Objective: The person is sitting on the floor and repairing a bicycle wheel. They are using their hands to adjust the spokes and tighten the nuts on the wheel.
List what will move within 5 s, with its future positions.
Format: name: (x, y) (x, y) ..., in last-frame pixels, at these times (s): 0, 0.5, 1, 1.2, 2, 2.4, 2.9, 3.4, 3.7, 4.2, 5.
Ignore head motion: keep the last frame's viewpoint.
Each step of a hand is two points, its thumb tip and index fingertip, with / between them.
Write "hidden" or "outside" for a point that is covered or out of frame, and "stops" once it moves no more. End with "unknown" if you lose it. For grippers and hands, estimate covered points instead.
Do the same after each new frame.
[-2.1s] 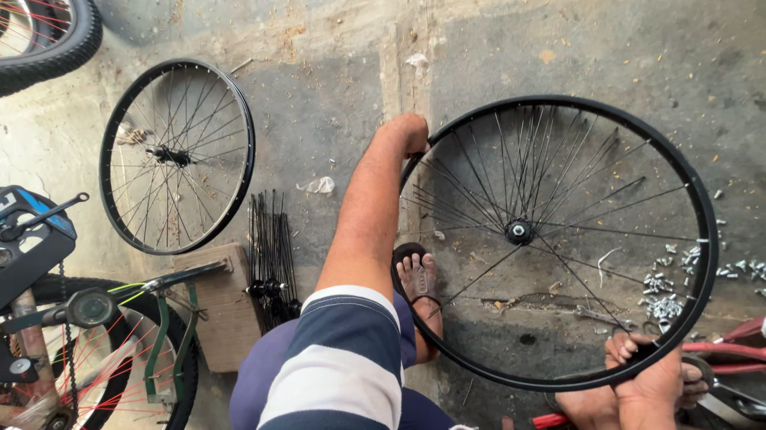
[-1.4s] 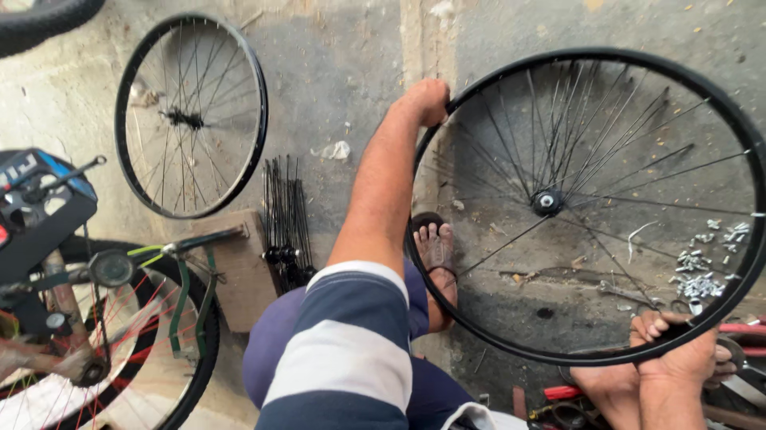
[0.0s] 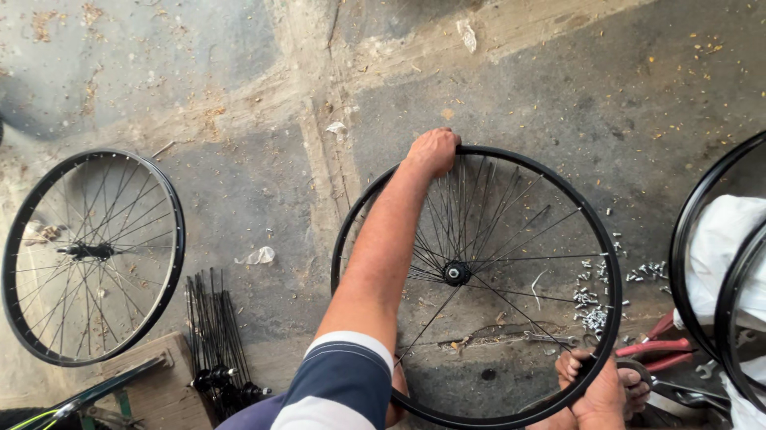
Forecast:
partly laced black bicycle wheel: (473, 284) (468, 285) (466, 286) (462, 276) (461, 258) (459, 259) (460, 258) (461, 260) (457, 257) (459, 258) (452, 262)
left hand: (444, 151)/(453, 148) (461, 151)/(478, 146) (487, 147)/(495, 147) (515, 165)/(521, 155) (566, 340)/(582, 339) (570, 335)/(584, 336) (571, 337)/(582, 337) (572, 332)/(579, 330) (567, 321)/(565, 317) (564, 318)/(567, 311) (579, 332)/(583, 325)
right hand: (600, 341)/(580, 360) (606, 341)/(575, 359) (602, 342)/(576, 361) (602, 352)/(578, 367) (588, 344)/(595, 333) (589, 345)/(591, 336) (588, 343)/(592, 335) (586, 338)/(589, 329) (581, 337)/(586, 328) (590, 329)/(590, 319) (598, 337)/(597, 327)

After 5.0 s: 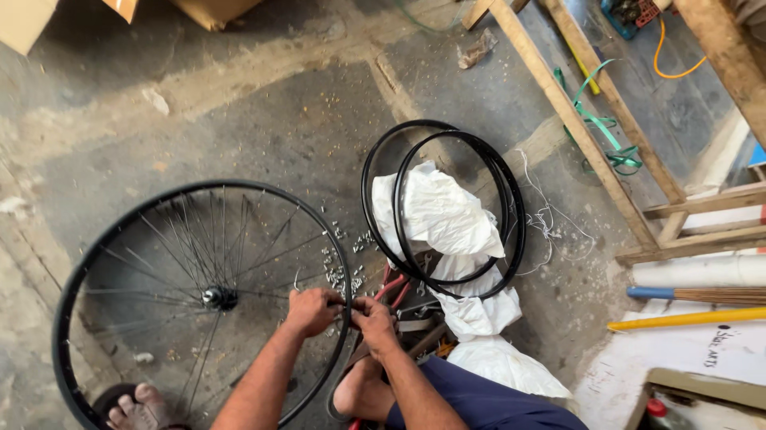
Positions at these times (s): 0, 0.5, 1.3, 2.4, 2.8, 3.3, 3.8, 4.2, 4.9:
left hand: (340, 311)/(341, 306) (339, 316)/(343, 311) (341, 319)/(342, 314) (340, 311)/(336, 312) (332, 318)/(326, 316) (318, 319)/(317, 313) (322, 316)/(318, 316) (326, 318)/(324, 317) (329, 303)/(323, 303)
right hand: (343, 303)/(341, 296) (346, 309)/(343, 303) (349, 315)/(347, 309) (353, 318)/(352, 306) (341, 325)/(341, 312) (326, 325)/(328, 314) (334, 321)/(332, 312) (336, 324)/(333, 313) (335, 312)/(340, 298)

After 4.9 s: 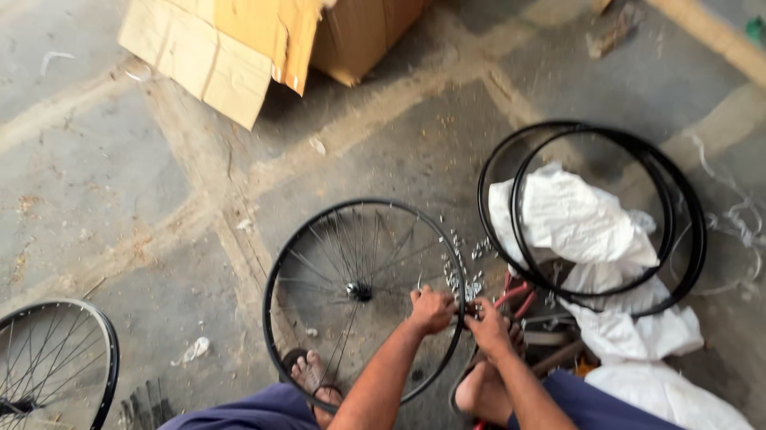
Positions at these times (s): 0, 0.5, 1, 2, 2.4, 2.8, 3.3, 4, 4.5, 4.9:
partly laced black bicycle wheel: (363, 301) (363, 299) (365, 301) (365, 295) (368, 295) (377, 284) (371, 284) stops
left hand: (457, 308)/(452, 307) (457, 304)/(454, 304) (461, 303)/(456, 302) (451, 309)/(456, 307) (463, 314)/(460, 312) (413, 298)/(412, 292) (408, 315)/(406, 313) (338, 299)/(344, 291) (332, 300)/(341, 299) (414, 349)/(409, 346)
right hand: (464, 317)/(468, 304) (463, 313)/(466, 301) (466, 316)/(470, 301) (479, 323)/(472, 313) (465, 344)/(464, 341) (468, 317)/(474, 325) (454, 324)/(453, 337) (457, 356)/(456, 360) (436, 366)/(435, 370) (422, 361)/(422, 363)

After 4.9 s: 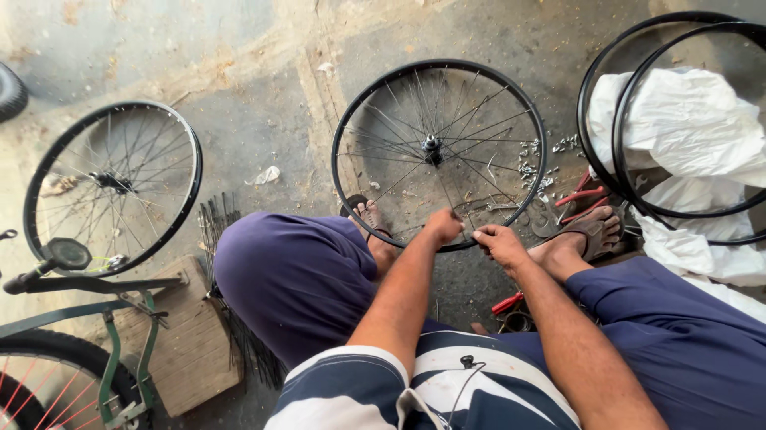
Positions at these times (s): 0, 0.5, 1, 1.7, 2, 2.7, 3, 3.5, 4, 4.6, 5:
partly laced black bicycle wheel: (437, 154) (438, 154) (440, 154) (456, 160) (454, 163) (447, 164) (445, 164) (441, 165) (430, 161) stops
left hand: (467, 222)/(461, 219) (474, 195)/(474, 194) (506, 223)/(500, 234) (537, 220)/(523, 219) (538, 219)/(528, 219) (530, 218)/(521, 219) (527, 218)/(519, 219) (523, 218)/(514, 218) (507, 224)/(509, 221) (498, 221)/(495, 223) (497, 223)/(497, 223)
right hand: (472, 233)/(471, 236) (485, 227)/(482, 227) (534, 240)/(532, 235) (568, 234)/(566, 229) (568, 235)/(569, 238) (550, 237)/(551, 233) (541, 237)/(540, 232) (536, 235)/(537, 232) (514, 235)/(515, 230) (503, 234)/(509, 227) (515, 231)/(512, 225)

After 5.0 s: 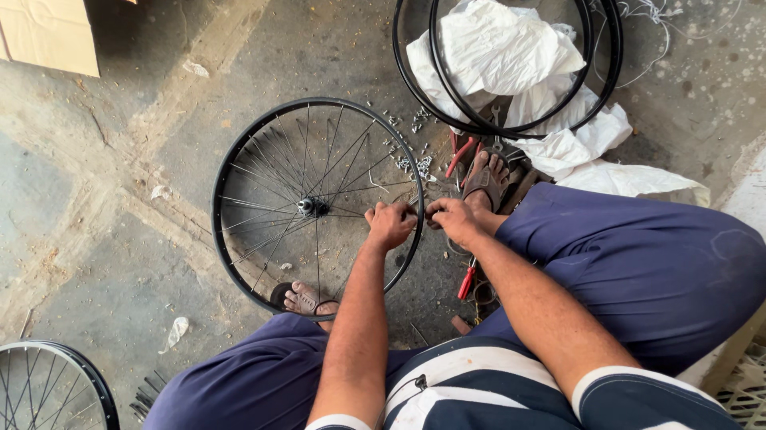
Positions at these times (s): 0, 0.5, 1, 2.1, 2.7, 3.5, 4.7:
partly laced black bicycle wheel: (316, 208) (317, 207) (319, 205) (321, 198) (329, 194) (340, 190) (331, 199)
left hand: (412, 219)/(412, 218) (413, 217)/(413, 219) (418, 215)/(414, 217) (397, 212)/(390, 215) (430, 208)/(424, 207) (438, 200)/(432, 199) (430, 202)/(421, 187)
right hand: (430, 215)/(425, 210) (432, 205)/(429, 207) (436, 203)/(439, 201) (432, 218)/(428, 216) (456, 219)/(456, 212) (462, 204)/(460, 198) (428, 202)/(428, 189)

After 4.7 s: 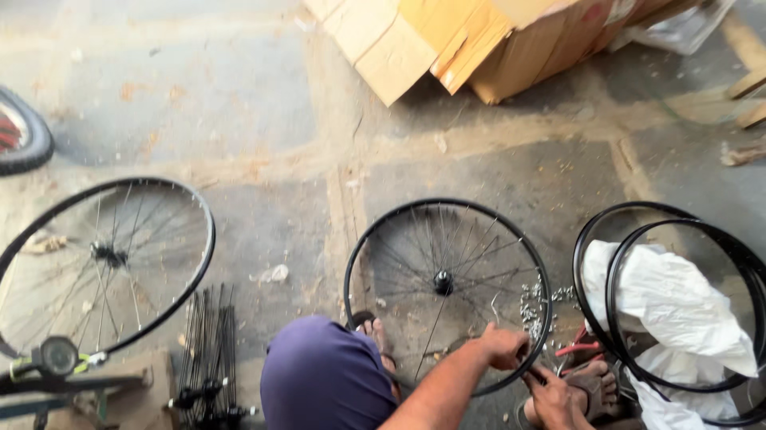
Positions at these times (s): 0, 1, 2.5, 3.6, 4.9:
partly laced black bicycle wheel: (446, 295) (446, 294) (448, 294) (444, 271) (442, 271)
left hand: (526, 370)/(526, 351) (527, 375)/(525, 351) (515, 382)/(520, 366) (452, 299)/(443, 297) (484, 327)/(482, 332)
right hand: (522, 368)/(528, 359) (511, 372)/(521, 362) (503, 403)/(503, 400) (506, 348)/(498, 360) (481, 355)/(486, 367)

